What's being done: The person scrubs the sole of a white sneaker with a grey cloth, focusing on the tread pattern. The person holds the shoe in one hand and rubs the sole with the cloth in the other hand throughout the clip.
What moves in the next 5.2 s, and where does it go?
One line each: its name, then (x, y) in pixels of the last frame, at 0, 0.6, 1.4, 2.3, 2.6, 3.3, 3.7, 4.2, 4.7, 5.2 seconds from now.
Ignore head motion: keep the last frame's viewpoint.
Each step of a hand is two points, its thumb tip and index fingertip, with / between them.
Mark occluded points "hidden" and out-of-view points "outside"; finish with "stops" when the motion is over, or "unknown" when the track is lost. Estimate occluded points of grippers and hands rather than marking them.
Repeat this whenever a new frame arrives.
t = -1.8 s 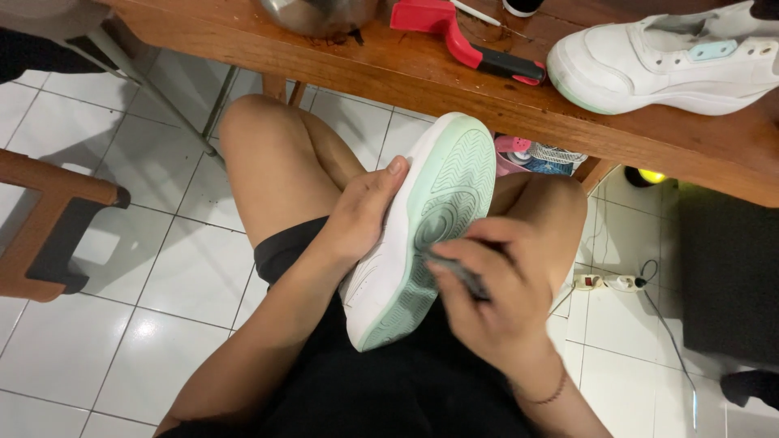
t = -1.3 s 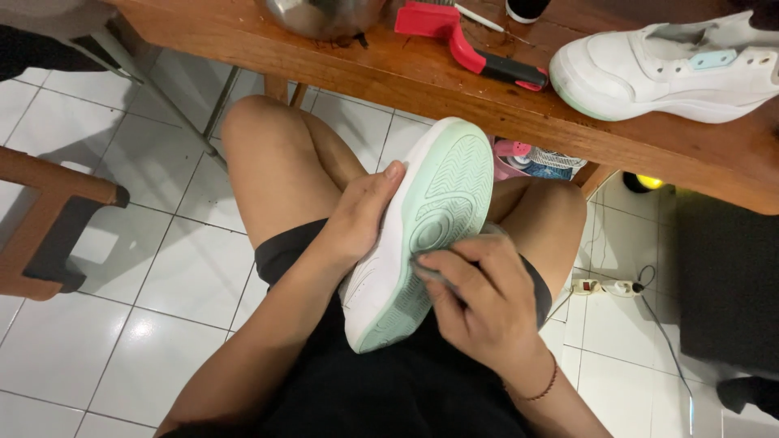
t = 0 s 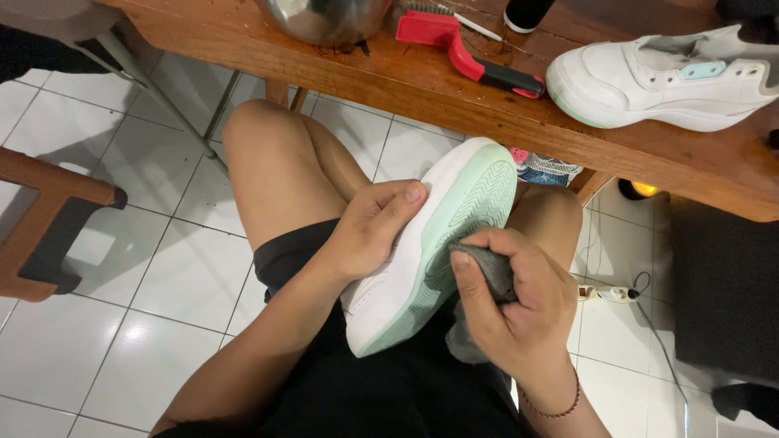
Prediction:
white sneaker with mint sole: (430, 246) (418, 240) stops
grey cloth: (487, 282) (473, 288) (467, 285) (462, 296) (461, 302) (491, 307) (477, 281) (442, 286) (488, 279) (475, 279)
left hand: (421, 186)/(408, 228) (401, 179)/(389, 224) (394, 169)/(383, 220) (406, 167)/(381, 216) (410, 174)/(381, 218) (388, 170)/(389, 222) (395, 169)/(391, 219) (397, 171)/(379, 219) (397, 171)/(395, 224) (408, 178)/(384, 222)
right hand: (465, 252)/(473, 244) (450, 265)/(460, 257) (434, 272)/(442, 258) (438, 252)/(444, 240) (441, 257)/(448, 256) (520, 255)/(518, 240) (443, 257)/(453, 245) (430, 285)/(427, 271) (456, 262)/(465, 247) (450, 259)/(458, 248)

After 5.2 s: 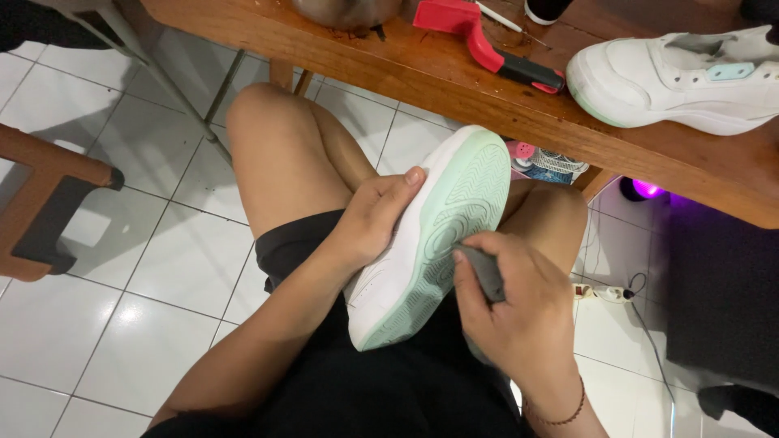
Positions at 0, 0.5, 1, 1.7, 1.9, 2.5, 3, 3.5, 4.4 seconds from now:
grey cloth: (487, 277) (502, 292) (489, 286) (470, 321) (485, 316) (501, 273) (493, 272) (472, 271) (496, 298)
right hand: (461, 256)/(470, 244) (494, 257)/(496, 247) (473, 242)/(481, 239) (450, 275)/(457, 290) (494, 266)/(494, 255) (477, 242)/(476, 239) (466, 247)/(476, 238) (476, 262)/(460, 246) (479, 269)/(483, 258)

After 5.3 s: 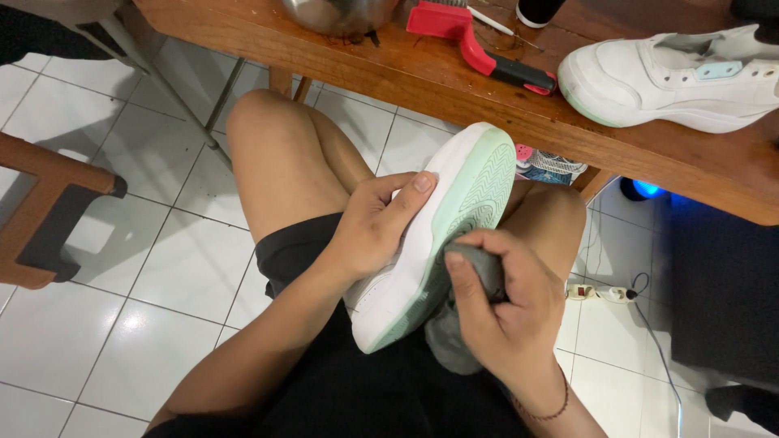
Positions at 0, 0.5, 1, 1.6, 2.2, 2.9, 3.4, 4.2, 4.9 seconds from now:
grey cloth: (469, 298) (480, 269) (485, 274) (493, 245) (483, 270) (478, 248) (462, 252) (468, 260) (495, 276)
left hand: (430, 176)/(417, 224) (416, 169)/(389, 215) (406, 165)/(385, 216) (407, 169)/(400, 222) (407, 162)/(407, 216) (414, 158)/(434, 205) (407, 157)/(436, 195) (403, 156)/(422, 207) (398, 160)/(424, 199)
right hand: (457, 254)/(461, 245) (452, 244)/(459, 231) (460, 259)/(464, 246) (469, 217)/(479, 210) (457, 249)/(469, 237) (485, 235)/(467, 230) (472, 244)/(454, 237) (455, 244)/(452, 234) (486, 242)/(483, 231)

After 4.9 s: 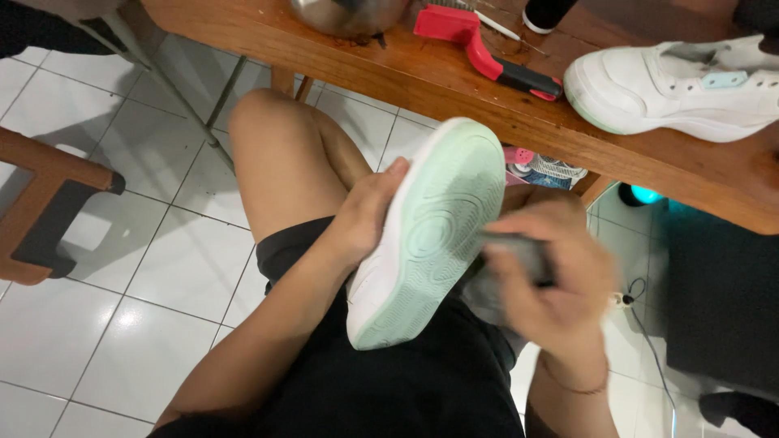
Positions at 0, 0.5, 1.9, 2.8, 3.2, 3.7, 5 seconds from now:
white sneaker with mint sole: (426, 234) (421, 224) (425, 234) (438, 226) (436, 224) (447, 220) (433, 230)
grey cloth: (502, 275) (532, 303) (481, 285) (481, 296) (479, 294) (489, 321) (510, 339)
left hand: (404, 158)/(429, 197) (383, 144)/(435, 171) (398, 155)/(395, 214) (396, 182)/(374, 230) (408, 194)/(423, 192) (435, 219)/(425, 180) (380, 142)/(442, 170)
right hand: (492, 241)/(490, 230) (582, 274)/(592, 239) (450, 264)/(460, 247) (457, 276)/(467, 267) (460, 277)/(467, 270) (466, 280)/(473, 275) (567, 274)/(529, 252)

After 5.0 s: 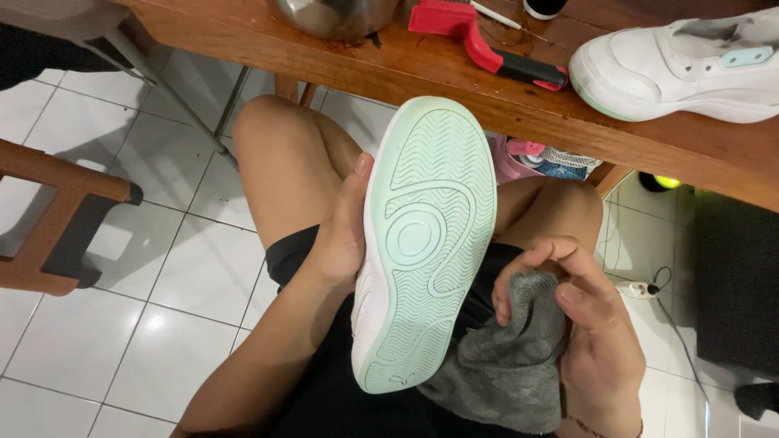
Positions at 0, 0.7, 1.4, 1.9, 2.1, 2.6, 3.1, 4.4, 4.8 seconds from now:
white sneaker with mint sole: (426, 243) (422, 241) (432, 252) (461, 275) (441, 269) (434, 264) (458, 273) (449, 282) (424, 271)
grey cloth: (508, 359) (522, 286) (528, 302) (542, 328) (539, 287) (547, 270) (552, 323) (540, 328) (527, 299)
left hand: (367, 157)/(435, 181) (366, 153)/(432, 169) (379, 165)/(439, 184) (434, 189)/(499, 218) (394, 187)/(467, 223) (386, 176)/(464, 205) (426, 186)/(493, 216) (415, 198)/(486, 238) (395, 183)/(498, 194)
right hand: (564, 291)/(526, 264) (548, 232)/(551, 213) (529, 256)/(574, 187) (534, 231)/(574, 200) (544, 249)/(540, 244) (588, 234)/(585, 226) (543, 241)/(561, 183) (561, 237)/(547, 179) (511, 274)/(516, 236)

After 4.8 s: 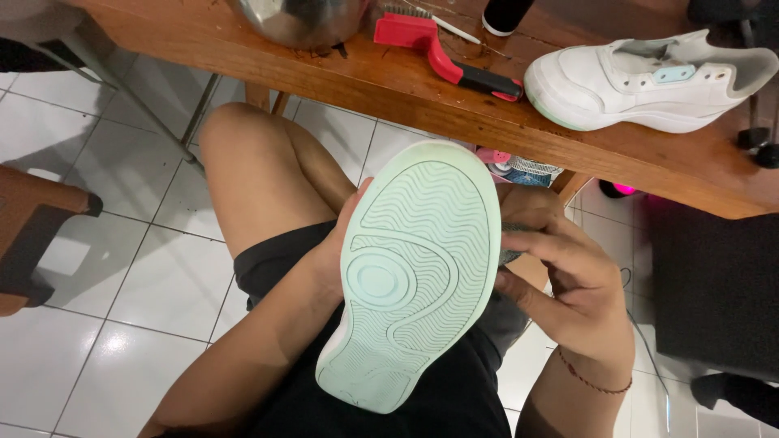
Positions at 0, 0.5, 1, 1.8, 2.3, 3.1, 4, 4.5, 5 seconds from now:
white sneaker with mint sole: (410, 275) (411, 272) (417, 278) (411, 284) (417, 286) (409, 253) (404, 260) (410, 260) (417, 267)
grey cloth: (508, 298) (524, 263) (530, 257) (511, 233) (526, 236) (476, 294) (477, 311) (473, 311) (471, 319)
left hand: (381, 190)/(478, 200) (385, 160)/(457, 172) (351, 169)/(398, 177) (379, 155)/(439, 168) (381, 172)/(451, 186) (372, 176)/(356, 237) (382, 188)/(379, 246) (389, 195)/(420, 224) (397, 205)/(411, 241)
right hand: (492, 275)/(496, 239) (530, 238)/(533, 237) (507, 236)/(531, 221) (505, 236)/(499, 211) (514, 217)/(505, 213) (448, 276)/(451, 271) (441, 280)/(450, 276) (447, 289)/(454, 285) (441, 298)/(450, 293)

